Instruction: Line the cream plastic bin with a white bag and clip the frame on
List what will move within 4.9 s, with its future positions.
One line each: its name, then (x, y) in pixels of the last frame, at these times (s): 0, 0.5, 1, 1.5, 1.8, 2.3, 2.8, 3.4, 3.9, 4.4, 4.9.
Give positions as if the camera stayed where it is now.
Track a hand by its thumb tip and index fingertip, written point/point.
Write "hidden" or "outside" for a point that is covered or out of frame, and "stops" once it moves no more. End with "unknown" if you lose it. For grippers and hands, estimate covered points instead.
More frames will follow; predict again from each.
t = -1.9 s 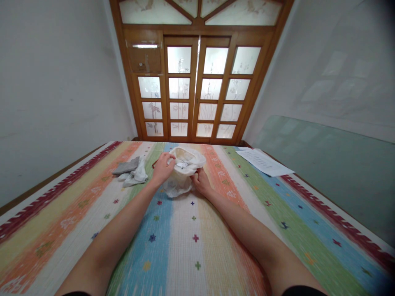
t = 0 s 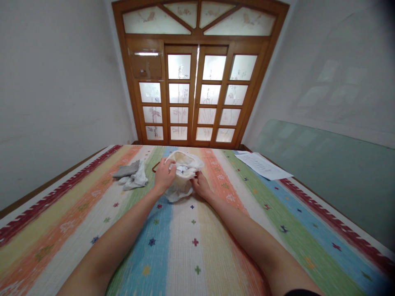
cream plastic bin: (182, 172) (182, 171) (182, 172) (181, 172) (181, 172) (181, 172) (182, 173) (182, 174) (185, 176) (190, 176) (191, 177)
white plastic bag: (182, 178) (182, 178) (182, 179) (182, 178) (181, 177) (181, 179) (181, 178) (181, 182) (183, 186) (188, 187) (191, 189)
left hand: (174, 166)/(176, 163) (174, 166)/(176, 163) (174, 165)/(176, 163) (174, 166)/(176, 164) (173, 166)/(176, 164) (174, 166)/(175, 164) (173, 167)/(175, 164) (169, 162)/(173, 160) (181, 167)/(180, 160) (187, 178)/(183, 158) (184, 187)/(180, 163)
right hand: (190, 177)/(190, 172) (190, 177)/(190, 172) (190, 177)/(190, 172) (190, 177)/(190, 173) (191, 177)/(190, 174) (191, 178)/(190, 173) (191, 177)/(190, 174) (198, 172)/(195, 171) (195, 167)/(192, 169) (191, 172)/(189, 176) (192, 173)/(193, 179)

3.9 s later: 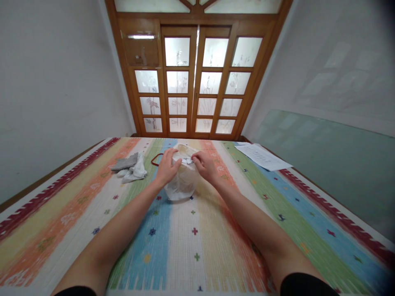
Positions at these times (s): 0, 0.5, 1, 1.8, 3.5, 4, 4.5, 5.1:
cream plastic bin: (184, 168) (190, 168) (190, 169) (190, 172) (188, 177) (192, 180) (191, 177) (190, 170)
white plastic bag: (182, 178) (187, 179) (190, 181) (191, 183) (192, 192) (194, 199) (194, 193) (196, 184)
left hand: (180, 159)/(179, 152) (187, 170)/(182, 150) (183, 179)/(179, 154) (176, 165)/(179, 156) (185, 188)/(190, 158) (191, 193)/(201, 163) (189, 189)/(194, 158) (187, 177)/(184, 152)
right hand: (194, 158)/(192, 160) (190, 164)/(188, 168) (191, 165)/(192, 171) (189, 174)/(187, 166) (187, 177)/(183, 176) unknown

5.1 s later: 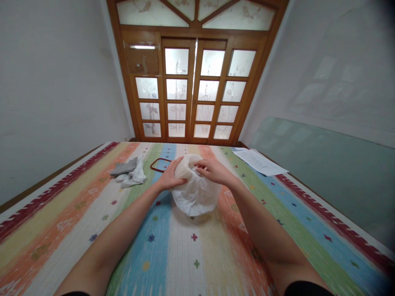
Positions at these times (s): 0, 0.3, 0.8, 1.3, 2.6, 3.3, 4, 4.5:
cream plastic bin: (189, 174) (192, 176) (193, 176) (196, 179) (196, 179) (197, 180) (197, 177) (194, 177)
white plastic bag: (195, 188) (197, 190) (198, 192) (200, 196) (202, 195) (204, 196) (204, 191) (202, 191)
left hand: (186, 181)/(184, 157) (191, 185)/(188, 158) (194, 191)/(194, 159) (198, 196)/(200, 162) (198, 195)/(199, 161) (198, 196)/(199, 163) (198, 192)/(194, 161) (195, 190)/(190, 159)

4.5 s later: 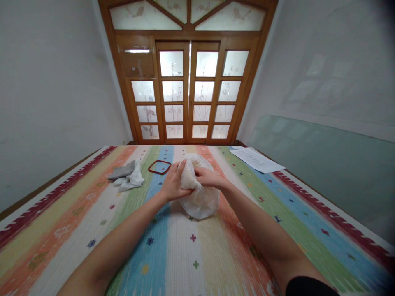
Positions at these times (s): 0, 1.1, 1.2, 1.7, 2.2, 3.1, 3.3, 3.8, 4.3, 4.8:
left hand: (193, 191)/(186, 160) (188, 189)/(181, 159) (187, 189)/(181, 159) (187, 189)/(181, 159) (187, 188)/(181, 159) stops

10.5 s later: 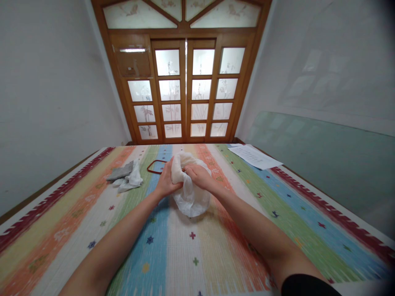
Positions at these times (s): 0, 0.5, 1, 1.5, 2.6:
cream plastic bin: (182, 172) (182, 172) (182, 172) (182, 172) (188, 177)
white plastic bag: (191, 188) (191, 188) (191, 188) (191, 188) (197, 200)
left hand: (183, 183)/(174, 158) (183, 182)/(174, 158) (184, 182)/(174, 159) (183, 182)/(174, 158) (188, 191)/(184, 160)
right hand: (186, 168)/(183, 175) (186, 167)/(183, 174) (186, 168)/(183, 174) (186, 168)/(184, 175) (184, 183)/(183, 189)

